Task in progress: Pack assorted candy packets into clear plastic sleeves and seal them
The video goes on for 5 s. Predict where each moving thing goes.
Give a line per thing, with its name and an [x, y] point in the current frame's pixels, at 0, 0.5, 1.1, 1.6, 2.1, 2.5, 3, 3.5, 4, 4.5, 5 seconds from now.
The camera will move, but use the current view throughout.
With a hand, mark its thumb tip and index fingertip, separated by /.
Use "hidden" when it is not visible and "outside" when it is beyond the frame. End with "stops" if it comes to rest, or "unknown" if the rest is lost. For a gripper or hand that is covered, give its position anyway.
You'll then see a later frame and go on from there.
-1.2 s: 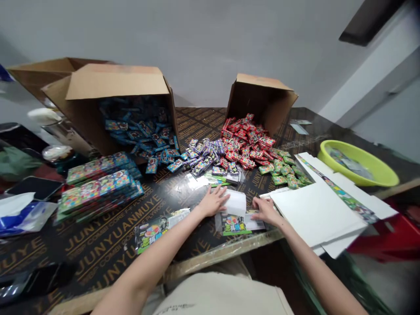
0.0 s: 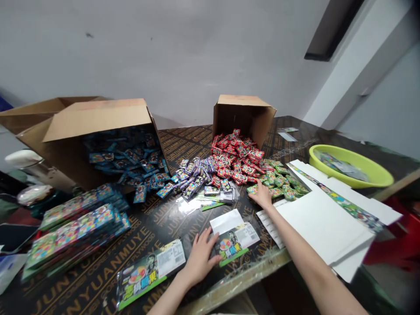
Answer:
clear sleeve with printed card: [151, 273] [151, 273] [155, 271] [165, 250] [183, 270] stops
white sticker sheet: [226, 221] [226, 221] [226, 221] [226, 221] [226, 221] [226, 221] [226, 221] [225, 223] [225, 225] [223, 227] [210, 238]
green candy packet: [254, 189] [201, 235] [192, 243] hidden hidden hidden hidden hidden hidden hidden hidden
left hand: [219, 259]/[218, 234] [200, 232]/[206, 232] [161, 287]/[165, 242] [173, 256]/[159, 230] [169, 239]/[173, 231] [176, 242]/[173, 240] [177, 248]/[174, 252] [176, 244]/[186, 242] [177, 244]/[186, 241] [177, 244]/[186, 240] [177, 246]/[182, 243]
right hand: [251, 191]/[258, 179] [204, 261]/[210, 209] [198, 259]/[194, 228] [184, 232]/[192, 205] [189, 227]/[192, 214] [189, 233]/[187, 233] [192, 236]/[187, 242] [236, 214]/[235, 212] [235, 213]/[234, 212] [239, 217]/[235, 221] [214, 210]/[215, 210]

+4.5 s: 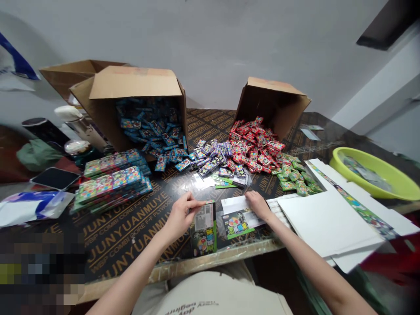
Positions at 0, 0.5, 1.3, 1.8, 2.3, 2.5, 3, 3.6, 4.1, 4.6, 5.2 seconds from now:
clear sleeve with printed card: [205, 228] [201, 230] [200, 229] [172, 228] [183, 213] [187, 223] [188, 229] [189, 229] [188, 230] [185, 235] [182, 236]
left hand: [200, 206]/[207, 205] [200, 208]/[203, 207] [196, 206]/[198, 204] [185, 245]/[190, 221] [184, 200]/[186, 187] [187, 207]/[189, 196] [191, 208]/[193, 202] [191, 204]/[194, 202] [191, 204]/[193, 202] [189, 213]/[187, 211] [186, 214]/[186, 215]
right hand: [250, 199]/[246, 201] [233, 187]/[233, 187] [208, 194]/[207, 180] [223, 204]/[223, 201] [225, 204]/[226, 206] [225, 204]/[224, 203] [224, 204]/[224, 204] [223, 203]/[224, 205] [227, 203]/[224, 205] [196, 205]/[196, 194] [200, 198]/[197, 193]

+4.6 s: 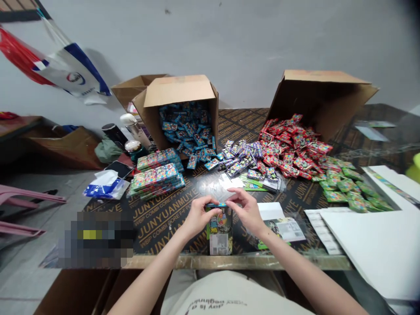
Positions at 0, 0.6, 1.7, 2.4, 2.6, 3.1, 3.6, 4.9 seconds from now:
clear sleeve with printed card: [220, 229] [217, 230] [212, 226] [148, 173] stops
clear sleeve with printed card: hidden hidden hidden [250, 179] [247, 181] [242, 182] [203, 211] [216, 235]
left hand: [221, 210]/[219, 208] [218, 210]/[218, 211] [212, 216]/[213, 211] [175, 179]/[167, 166] [184, 191]/[181, 178] [209, 203]/[205, 190] [204, 193]/[220, 197] [223, 220]/[230, 217]
right hand: [228, 203]/[228, 192] [233, 197]/[230, 192] [225, 196]/[225, 190] [246, 197]/[234, 181] [248, 193]/[241, 177] [252, 181]/[243, 177] [229, 225]/[215, 216] [227, 215]/[220, 200]

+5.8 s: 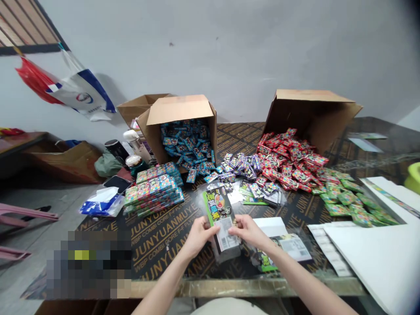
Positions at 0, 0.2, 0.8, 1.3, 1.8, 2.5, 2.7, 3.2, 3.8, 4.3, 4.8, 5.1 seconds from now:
clear sleeve with printed card: [222, 222] [226, 224] [225, 249] [228, 251] [228, 252] [204, 229] [200, 223] [195, 239] [189, 244] [192, 247] [194, 238] [195, 231]
blue candy packet: hidden hidden hidden hidden hidden hidden hidden [207, 177] [219, 211] [224, 230] [224, 236] [225, 231]
left hand: [222, 227]/[221, 223] [222, 227]/[220, 217] [220, 218]/[226, 220] [227, 234]/[228, 231] [228, 234]/[229, 237] [180, 218]/[179, 215] [185, 227]/[179, 213] [213, 249]/[212, 220] [213, 222]/[213, 225] [211, 255]/[217, 232] [210, 249]/[208, 213] [209, 245]/[209, 208]
right hand: [227, 232]/[225, 226] [230, 225]/[227, 217] [235, 222]/[233, 217] [238, 227]/[235, 224] [235, 232]/[235, 235] [223, 238]/[222, 230] [217, 218]/[217, 215] [202, 185]/[204, 171] [222, 225]/[225, 197] [228, 240]/[221, 219] [229, 250]/[222, 223] [234, 244]/[224, 214]

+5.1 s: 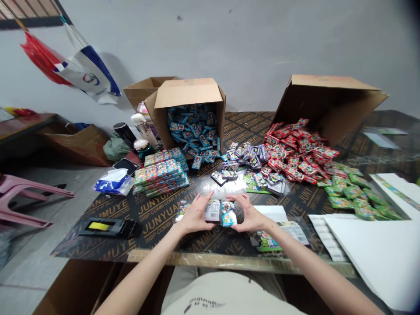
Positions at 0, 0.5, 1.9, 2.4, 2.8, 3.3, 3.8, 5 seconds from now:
clear sleeve with printed card: [200, 212] [205, 217] [202, 222] [202, 222] [204, 216] [207, 214] [208, 218] [203, 219]
purple candy packet: [229, 175] [229, 175] [224, 204] [232, 202] [232, 216] hidden hidden hidden
left hand: [212, 225]/[214, 192] [215, 230]/[218, 199] [225, 207]/[223, 206] [227, 213]/[225, 208] [213, 230]/[215, 199] [215, 226]/[215, 197] [216, 231]/[231, 211] [118, 177]/[111, 173]
right hand: [236, 225]/[228, 198] [235, 229]/[222, 207] [235, 197]/[233, 182] [234, 212]/[237, 191] [236, 229]/[234, 204] [243, 199]/[244, 185] [265, 169]/[264, 167] [230, 216]/[234, 198]

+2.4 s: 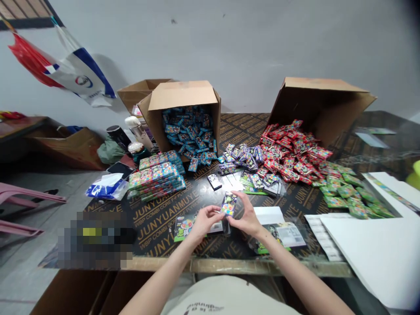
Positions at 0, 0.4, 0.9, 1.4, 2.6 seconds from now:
clear sleeve with printed card: [199, 227] [200, 220] [204, 218] [205, 222] [200, 223]
purple candy packet: [229, 205] [229, 220] hidden hidden hidden
left hand: [223, 217]/[221, 212] [210, 234]/[212, 202] [212, 230]/[211, 200] [213, 235]/[228, 214] [111, 182]/[104, 178]
right hand: [231, 215]/[233, 194] [233, 233]/[231, 207] [240, 201]/[241, 187] [261, 171]/[261, 169] [227, 219]/[231, 200]

